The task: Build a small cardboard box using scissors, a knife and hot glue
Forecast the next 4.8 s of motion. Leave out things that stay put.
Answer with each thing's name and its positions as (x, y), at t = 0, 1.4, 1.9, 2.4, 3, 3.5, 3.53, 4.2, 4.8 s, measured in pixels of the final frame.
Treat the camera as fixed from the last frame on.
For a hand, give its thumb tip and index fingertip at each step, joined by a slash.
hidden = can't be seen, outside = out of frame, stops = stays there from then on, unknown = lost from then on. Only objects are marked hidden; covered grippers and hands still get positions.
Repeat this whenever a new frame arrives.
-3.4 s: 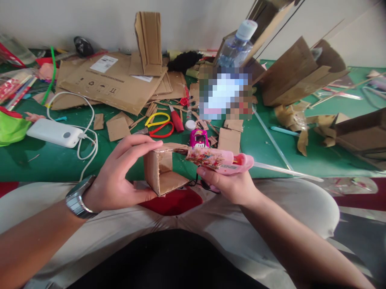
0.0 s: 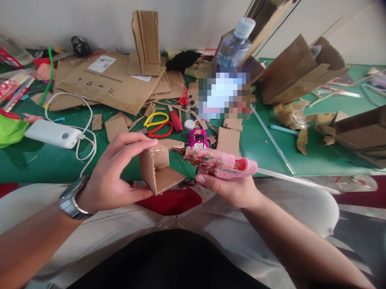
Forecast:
pink hot glue gun: (221, 163) (228, 159) (230, 158) (232, 157) (225, 158) (228, 157) (228, 157) (228, 158) (230, 161)
left hand: (155, 179)/(159, 141) (155, 180)/(154, 139) (154, 179)/(149, 136) unknown
right hand: (190, 178)/(184, 154) (196, 171)/(188, 152) (199, 169)/(192, 148) (206, 165)/(194, 145) (199, 166)/(190, 149) (201, 164)/(195, 144) (200, 165)/(195, 145) (199, 168)/(195, 149) (198, 170)/(195, 152)

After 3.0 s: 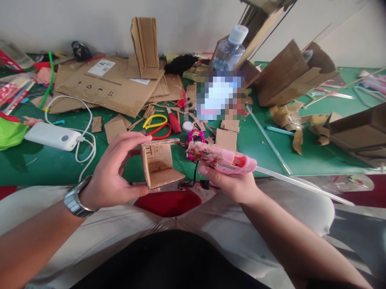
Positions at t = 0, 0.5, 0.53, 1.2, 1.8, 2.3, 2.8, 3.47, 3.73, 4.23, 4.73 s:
small open cardboard box: (161, 165) (160, 163) (160, 163) (162, 168) (162, 171) (162, 171) (161, 175) (159, 176) (159, 177) (154, 170) (165, 167)
pink hot glue gun: (221, 159) (224, 158) (224, 157) (224, 159) (226, 161) (227, 161) (224, 158) (229, 158) (231, 158) (237, 153) (236, 154)
left hand: (152, 179)/(152, 139) (157, 181)/(151, 138) (157, 181)/(152, 138) (157, 190)/(153, 140) (158, 193)/(154, 143) (157, 194)/(153, 144) (154, 198)/(153, 145) (152, 209)/(153, 148) (151, 207)/(152, 147) (147, 204)/(149, 141) (162, 189)/(162, 146)
right hand: (196, 167)/(188, 150) (198, 165)/(192, 146) (197, 166)/(192, 146) (197, 168)/(192, 150) (196, 170)/(192, 153) (198, 169)/(192, 156) (203, 167)/(193, 159) (204, 168)/(196, 156) (205, 167)/(197, 155) (213, 163)/(200, 151) (207, 166)/(197, 143)

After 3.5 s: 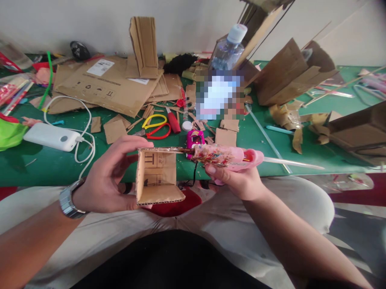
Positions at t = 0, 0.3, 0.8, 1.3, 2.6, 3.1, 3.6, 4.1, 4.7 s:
small open cardboard box: (159, 176) (158, 177) (153, 170) (164, 167) (81, 201) (90, 195) (138, 162) (165, 161) (165, 166)
pink hot glue gun: (228, 157) (230, 158) (236, 152) (235, 154) (107, 118) (113, 112) (191, 123) (221, 153) (212, 162)
small cardboard panel: (115, 130) (115, 130) (115, 130) (115, 130) (115, 130) (114, 128) (161, 150) (189, 162) (183, 166)
left hand: (151, 209)/(152, 148) (150, 207)/(151, 147) (147, 204)/(147, 141) (162, 189)/(161, 146) (70, 227)/(95, 171) (81, 215)/(101, 171) (144, 179)/(135, 142) (176, 186)/(169, 139) (174, 187)/(169, 144)
right hand: (204, 168)/(195, 155) (204, 167)/(197, 155) (212, 163)/(200, 150) (206, 165)/(196, 143) (114, 143)/(111, 121) (118, 141)/(113, 115) (163, 177)/(166, 99) (189, 187)/(193, 132) (181, 192)/(186, 143)

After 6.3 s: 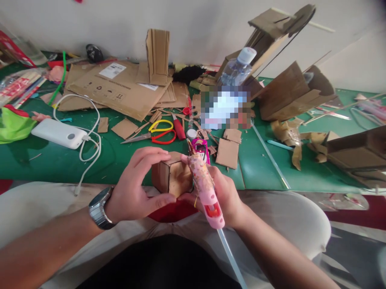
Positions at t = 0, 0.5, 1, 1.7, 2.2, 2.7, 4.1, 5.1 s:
small open cardboard box: (169, 176) (174, 182) (173, 182) (173, 184) (173, 184) (173, 183) (172, 186) (166, 175)
pink hot glue gun: (204, 187) (209, 178) (215, 168) (215, 167) (212, 166) (211, 164) (206, 162) (217, 157)
small cardboard panel: (180, 177) (178, 168) (175, 175) (176, 177) (177, 177) (176, 176) (177, 173) (169, 159)
left hand: (177, 200)/(171, 158) (167, 195)/(170, 168) (167, 194)/(173, 178) (167, 196)/(180, 178) (166, 195)/(182, 176) (166, 193)/(179, 178) (165, 187)/(180, 175) (161, 174)/(160, 147)

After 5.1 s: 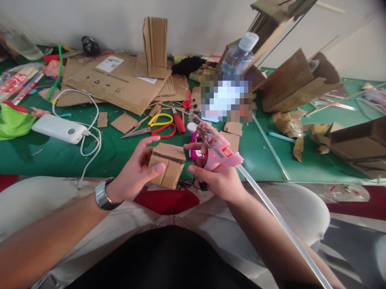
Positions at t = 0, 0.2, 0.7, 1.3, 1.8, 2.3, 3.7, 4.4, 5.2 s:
small open cardboard box: (166, 167) (168, 170) (165, 163) (161, 161) (160, 161) (160, 161) stops
pink hot glue gun: (217, 148) (217, 148) (221, 157) (205, 172) (204, 172) (205, 172) (206, 171) (207, 171) (209, 172)
left hand: (161, 166)/(161, 140) (167, 172)/(163, 143) (166, 168)/(160, 140) (168, 171)/(156, 137) (170, 171)/(158, 137) (169, 171)/(157, 136) (170, 175)/(156, 136) stops
right hand: (184, 167)/(191, 143) (185, 163)/(191, 139) (203, 171)/(190, 143) (190, 186)/(174, 170) (189, 186)/(172, 168) (190, 185)/(174, 170) (184, 186)/(175, 165) stops

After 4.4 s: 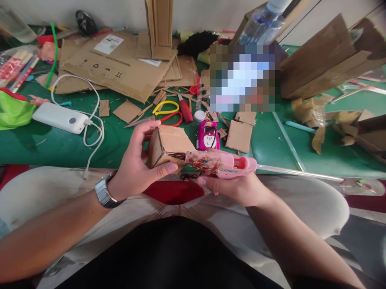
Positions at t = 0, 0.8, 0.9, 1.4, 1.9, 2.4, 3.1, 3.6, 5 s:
pink hot glue gun: (221, 164) (222, 164) (223, 164) (223, 164) (225, 163) (226, 163) (228, 162) (229, 161) (231, 160)
small cardboard panel: (176, 140) (175, 139) (175, 139) (175, 139) (174, 138) (173, 138) (172, 137) (171, 136) (169, 133)
left hand: (177, 167)/(161, 125) (177, 167)/(161, 125) (176, 167)/(161, 124) (176, 168)/(160, 124) (175, 168)/(159, 123) (175, 168)/(158, 122) (172, 167)/(156, 120) (173, 166)/(155, 120) (170, 168)/(154, 116)
right hand: (194, 181)/(185, 159) (195, 180)/(185, 157) (195, 180)/(185, 156) (195, 180)/(184, 157) (195, 180)/(185, 157) (196, 178)/(186, 156) (198, 177)/(188, 154) stops

